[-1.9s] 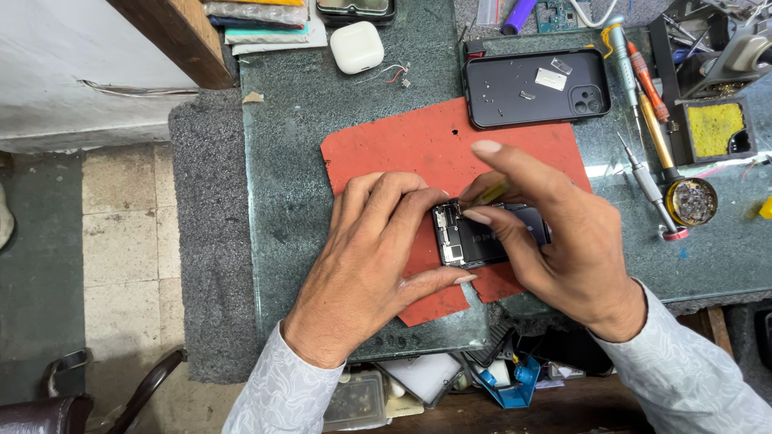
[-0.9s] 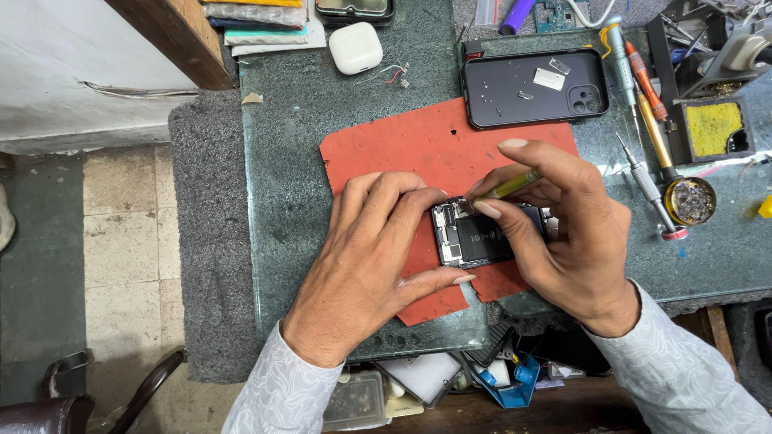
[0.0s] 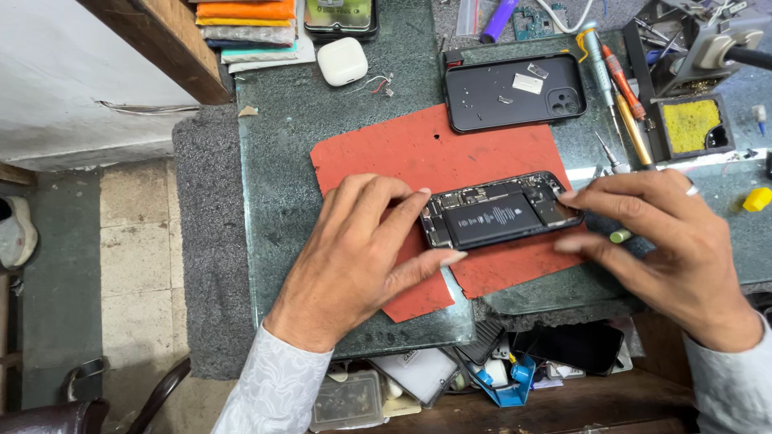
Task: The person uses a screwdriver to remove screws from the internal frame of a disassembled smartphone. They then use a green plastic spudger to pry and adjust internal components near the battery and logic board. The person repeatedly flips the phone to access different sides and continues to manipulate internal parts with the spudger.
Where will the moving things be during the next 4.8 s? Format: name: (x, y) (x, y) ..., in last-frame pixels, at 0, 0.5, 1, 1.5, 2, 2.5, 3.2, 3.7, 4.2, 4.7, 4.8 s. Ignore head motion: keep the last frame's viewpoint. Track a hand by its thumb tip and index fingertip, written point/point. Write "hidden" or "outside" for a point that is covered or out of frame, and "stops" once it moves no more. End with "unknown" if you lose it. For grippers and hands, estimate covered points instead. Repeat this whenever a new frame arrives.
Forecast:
opened black smartphone: (501, 212) (493, 166) (498, 171) (483, 180) (488, 182) (487, 240) stops
green-handled screwdriver: (622, 235) (613, 161) (634, 146) (617, 159) (630, 180) (618, 319) (616, 303) (608, 304) (608, 304) (611, 302) (616, 303)
left hand: (455, 264)/(419, 199) (420, 163)/(409, 157) (418, 165)/(410, 148) (387, 163)/(384, 156) (456, 207)/(444, 132) (429, 285)/(419, 224) (438, 212)/(431, 199) (434, 197)/(427, 188) (446, 210)/(442, 195) (457, 195)/(442, 186) (454, 175)/(446, 166)
right hand: (573, 249)/(575, 200) (559, 154)/(556, 128) (564, 149)/(555, 131) (544, 159)/(537, 144) (550, 172)/(555, 139) (580, 258)/(568, 249) (576, 243)/(585, 235) stops

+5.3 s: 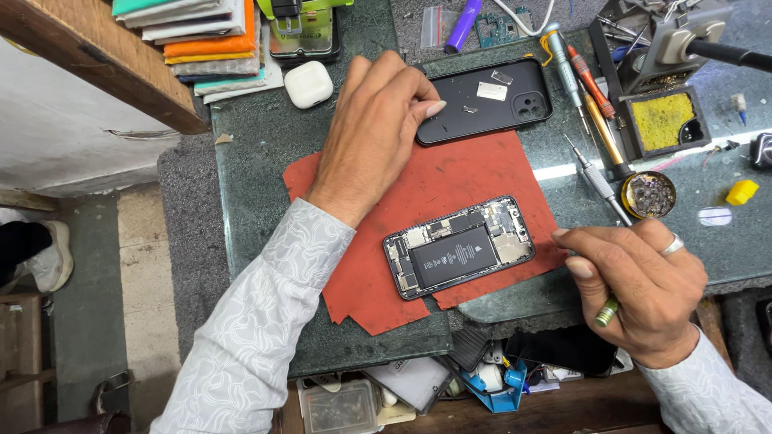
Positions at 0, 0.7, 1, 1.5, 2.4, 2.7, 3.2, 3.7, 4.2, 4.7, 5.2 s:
opened black smartphone: (460, 247) (460, 247) (460, 247) (448, 252) (450, 254) (451, 256) (453, 249) (456, 246) (456, 246) (449, 249) (443, 255)
green-handled screwdriver: (608, 310) (665, 313) (656, 242) (466, 213) (465, 217) (473, 217) (516, 209) (551, 198) (554, 198) (521, 219) (432, 226)
small metal bracket: hidden hidden hidden hidden hidden hidden (414, 242) (441, 132) (432, 119) stops
left hand: (439, 105)/(426, 105) (411, 91)/(415, 85) (381, 206)/(381, 178) (427, 315)/(393, 222) (427, 314)/(394, 231) (433, 319)/(400, 239) (406, 252)/(400, 237) (427, 142)/(421, 136) (412, 110)/(412, 105) (423, 331)/(387, 224) (410, 316)/(374, 218)
right hand: (562, 246)/(564, 235) (636, 256)/(604, 227) (618, 205)/(629, 202) (453, 224)/(475, 188) (450, 230)/(469, 200) (456, 231)/(478, 197) (496, 215)/(533, 184) (526, 203)/(576, 163) (529, 203)/(578, 167) (504, 220)/(543, 167) (429, 238)/(437, 193)

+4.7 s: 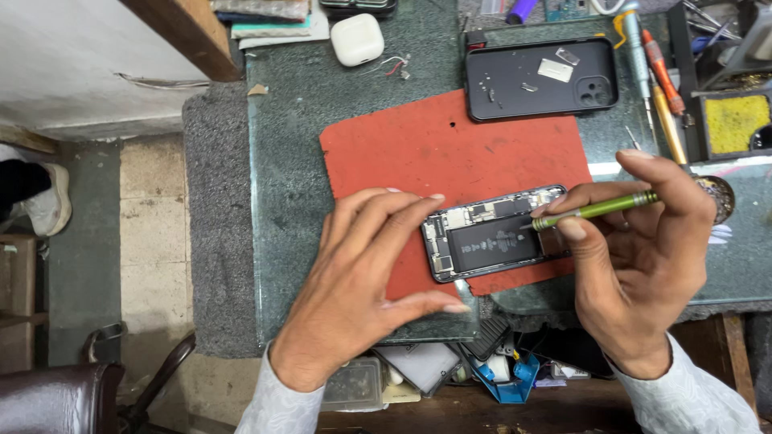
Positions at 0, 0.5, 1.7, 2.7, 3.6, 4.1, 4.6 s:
opened black smartphone: (497, 234) (486, 239) (477, 232) (482, 218) (478, 221) (466, 225) (459, 253)
green-handled screwdriver: (591, 211) (494, 207) (514, 193) (562, 212) (478, 221) (451, 225) hidden
left hand: (463, 317)/(437, 199) (448, 300)/(423, 191) (448, 293)/(418, 198) (450, 285)/(420, 191) (446, 282)/(418, 189) (441, 277)/(421, 193) (429, 237)/(437, 210)
right hand: (567, 209)/(631, 156) (483, 220)/(511, 171) (501, 191)/(540, 140) (544, 212)/(612, 163) (472, 228)/(487, 179) (443, 230)/(452, 194) (439, 229)/(440, 209)

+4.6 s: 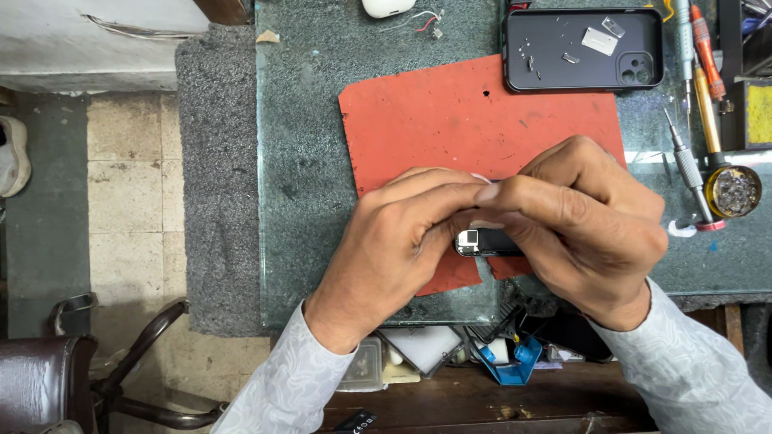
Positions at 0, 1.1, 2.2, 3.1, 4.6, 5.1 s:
green-handled screwdriver: hidden (480, 202) (503, 198) (534, 185) stops
left hand: (472, 214)/(485, 186) (471, 218)/(480, 191) (476, 213)/(490, 189) (444, 185)/(470, 169) (458, 208)/(465, 195) (456, 209)/(464, 195)
right hand: (486, 206)/(496, 184) (477, 207)/(486, 181) (502, 195)/(499, 167) (512, 195)/(550, 127) (512, 195)/(545, 138) (513, 197)/(550, 141)

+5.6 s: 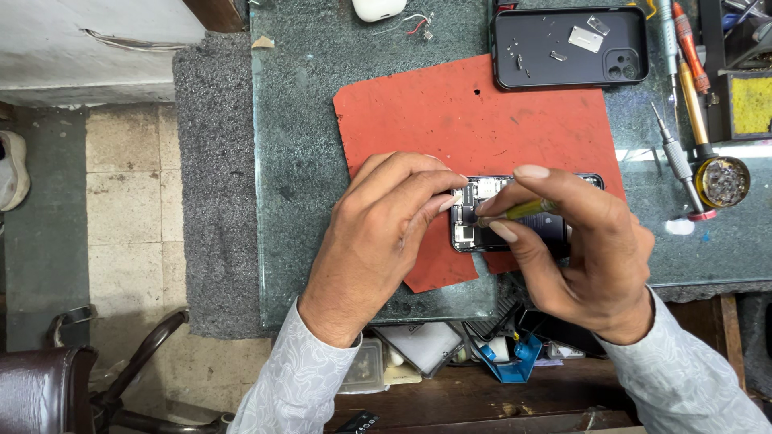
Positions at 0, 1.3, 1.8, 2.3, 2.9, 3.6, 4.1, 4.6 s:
green-handled screwdriver: (519, 211) (490, 216) (415, 161) (419, 155) stops
silver screwdriver with red cap: (677, 159) (677, 159) (680, 155) (684, 132) (544, 207) (553, 166) hidden hidden
left hand: (448, 208)/(459, 183) (480, 215)/(496, 184) (428, 176)/(416, 147) (432, 172)/(416, 143) stops
right hand: (498, 222)/(533, 171) (489, 245)/(510, 225) (712, 170)/(726, 156) (683, 163)/(707, 158) (532, 212)/(523, 190) (568, 173)/(572, 157) (596, 65)/(564, 22) (603, 85)/(544, 22)

